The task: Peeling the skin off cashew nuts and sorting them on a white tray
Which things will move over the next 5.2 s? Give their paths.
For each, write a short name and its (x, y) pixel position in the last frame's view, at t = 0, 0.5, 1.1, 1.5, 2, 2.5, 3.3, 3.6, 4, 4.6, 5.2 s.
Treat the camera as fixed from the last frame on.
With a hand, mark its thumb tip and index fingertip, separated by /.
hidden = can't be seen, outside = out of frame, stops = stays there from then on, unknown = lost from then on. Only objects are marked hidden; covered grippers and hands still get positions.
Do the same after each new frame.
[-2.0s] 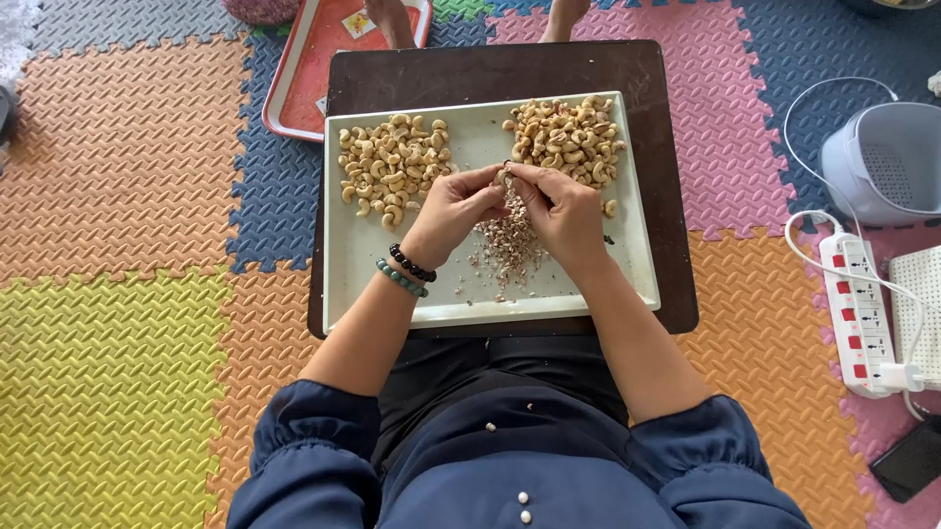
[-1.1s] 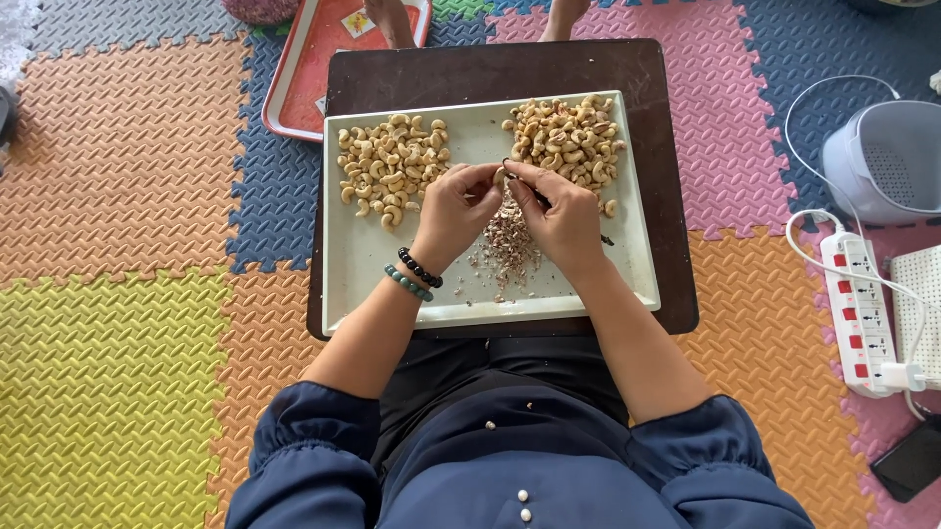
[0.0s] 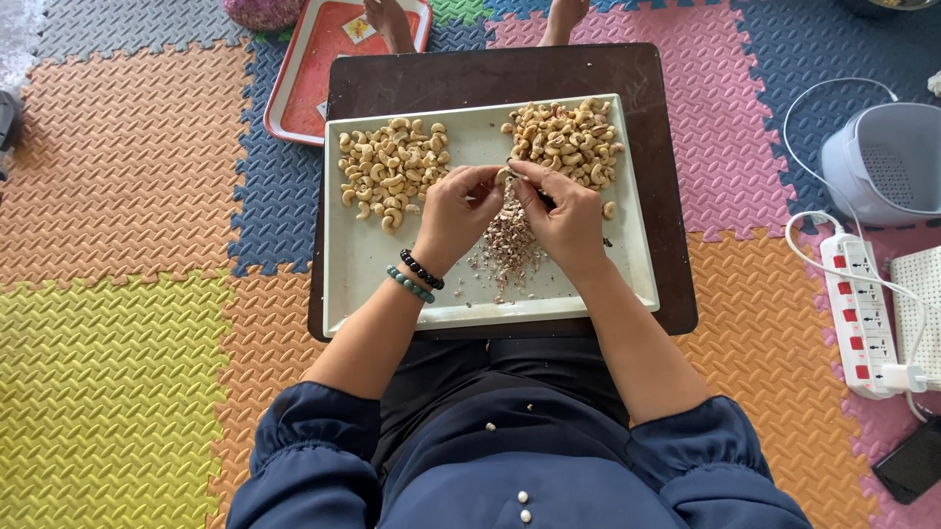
left hand: (497, 189)/(501, 171) (497, 192)/(500, 173) (494, 189)/(498, 177) (495, 192)/(500, 176) (496, 193)/(499, 175) (502, 192)/(503, 170) (501, 175)/(501, 145) (504, 178)/(502, 146) (499, 183)/(494, 155) (502, 180)/(501, 148) (501, 182)/(504, 152)

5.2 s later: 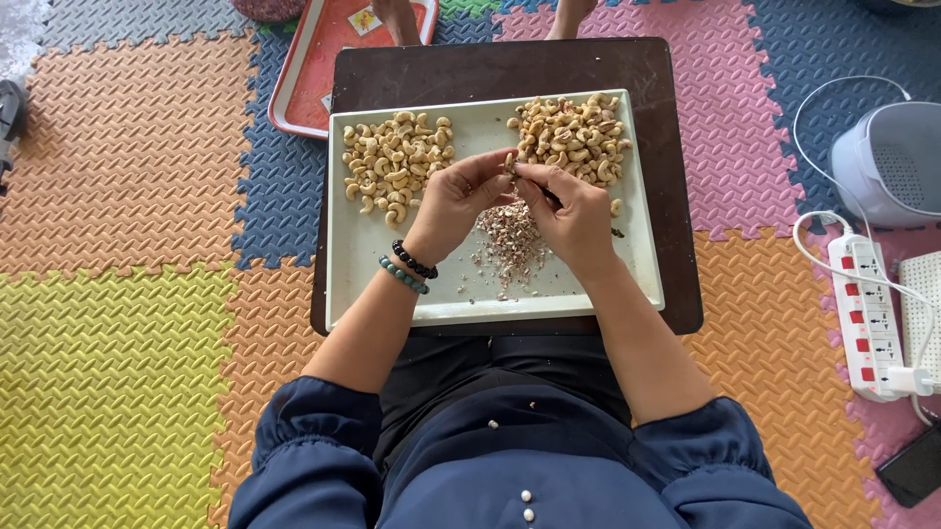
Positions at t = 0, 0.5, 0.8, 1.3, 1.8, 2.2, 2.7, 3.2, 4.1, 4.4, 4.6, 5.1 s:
left hand: (506, 177)/(510, 146) (501, 174)/(511, 156) (499, 172)/(512, 165) (494, 168)/(510, 156) (507, 177)/(506, 146) (508, 182)/(507, 148) (507, 182)/(510, 158) (495, 166)/(509, 170) (506, 179)/(509, 159) (504, 176)/(507, 171) (505, 174)/(510, 172) (511, 179)/(508, 164)

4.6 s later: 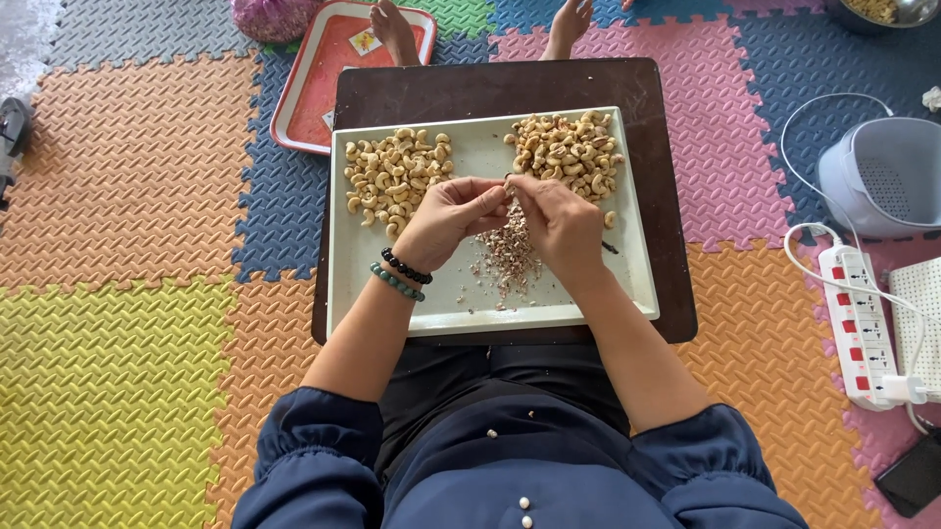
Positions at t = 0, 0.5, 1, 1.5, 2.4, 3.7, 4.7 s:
small black-handled peeling knife: (553, 212) (552, 211) (553, 210) (548, 205) (573, 211) (554, 205) (549, 206)
left hand: (501, 189)/(506, 188) (508, 194)/(505, 179) (497, 180)/(506, 185) (492, 177)/(510, 173) (484, 190)/(491, 175) (505, 187)/(512, 170) (506, 191)/(505, 163)
right hand: (520, 189)/(508, 180) (516, 193)/(509, 180) (524, 190)/(512, 174) (525, 187)/(515, 170) (542, 199)/(534, 150) (519, 186)/(516, 165) (511, 191)/(508, 180)

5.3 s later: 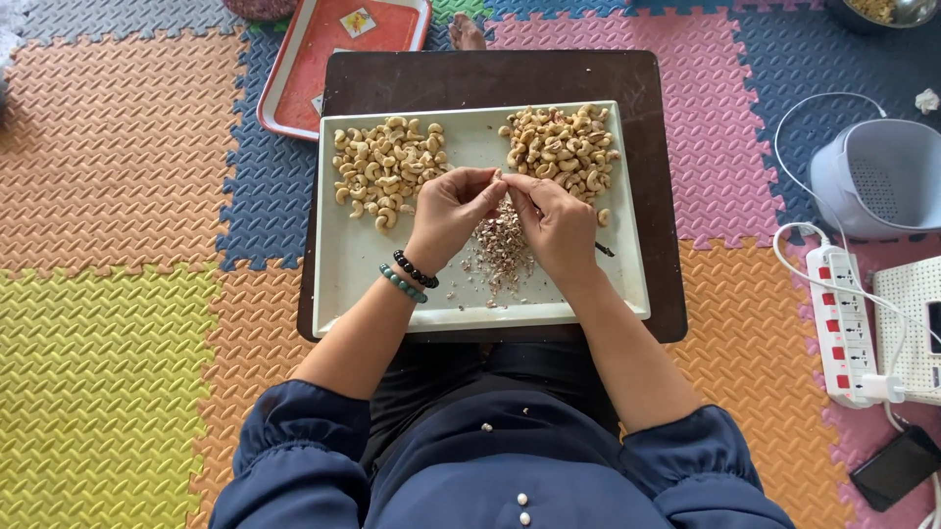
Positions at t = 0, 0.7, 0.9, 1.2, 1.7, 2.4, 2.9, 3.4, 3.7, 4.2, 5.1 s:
left hand: (503, 184)/(497, 173) (498, 198)/(493, 176) (496, 203)/(493, 180) (499, 202)/(496, 183) (500, 202)/(495, 184) (499, 200)/(495, 183) (502, 204)/(497, 183) (498, 198)/(494, 182) (503, 198)/(497, 180) stops
right hand: (508, 184)/(500, 179) (500, 203)/(498, 178) (501, 204)/(501, 181) (498, 202)/(497, 181) (498, 196)/(497, 181) (495, 201)/(496, 181) (506, 186)/(500, 178) (496, 197)/(497, 178) (502, 191)/(500, 175) (506, 187)/(503, 169) (509, 187)/(501, 176)

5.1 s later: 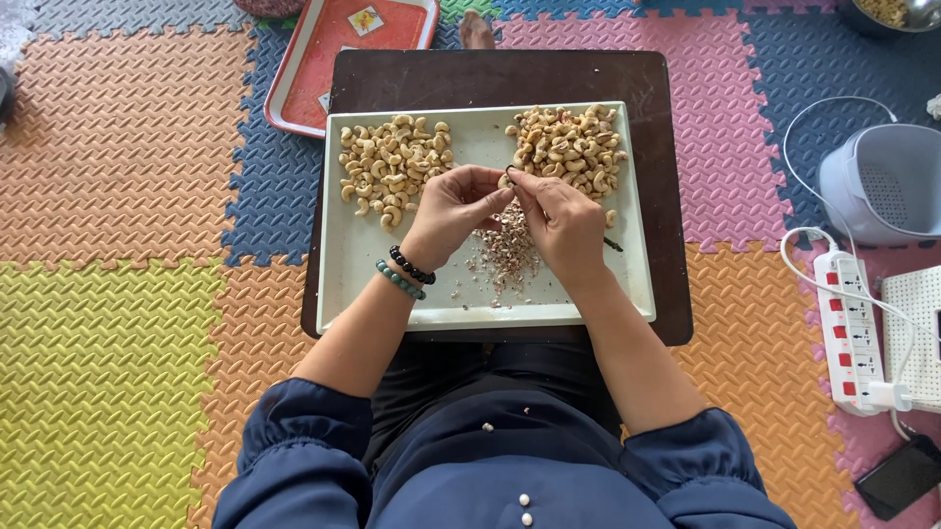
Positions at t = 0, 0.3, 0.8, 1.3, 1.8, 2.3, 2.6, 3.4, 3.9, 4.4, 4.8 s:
left hand: (512, 191)/(506, 177) (511, 192)/(505, 176) (510, 188)/(504, 165) (509, 193)/(504, 172) (509, 190)/(503, 172) (498, 182)/(505, 166) stops

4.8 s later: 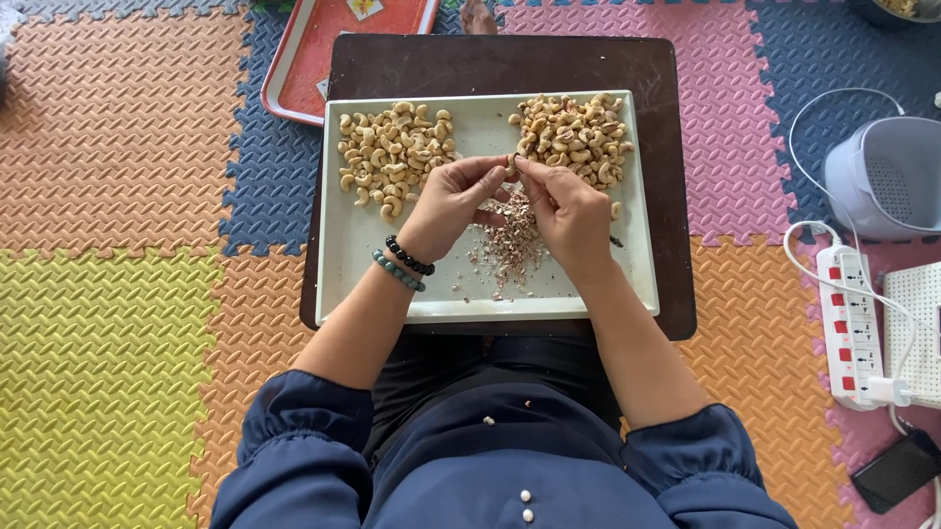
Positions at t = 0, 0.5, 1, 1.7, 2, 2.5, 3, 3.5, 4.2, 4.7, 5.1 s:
left hand: (502, 169)/(511, 159) (502, 169)/(512, 161) (504, 170)/(509, 156) (500, 169)/(502, 143) (497, 166)/(503, 145) (510, 182)/(505, 145) (507, 175)/(504, 145) (504, 173)/(500, 142) (504, 174)/(502, 150) (503, 170)/(509, 151) (488, 152)/(500, 154)

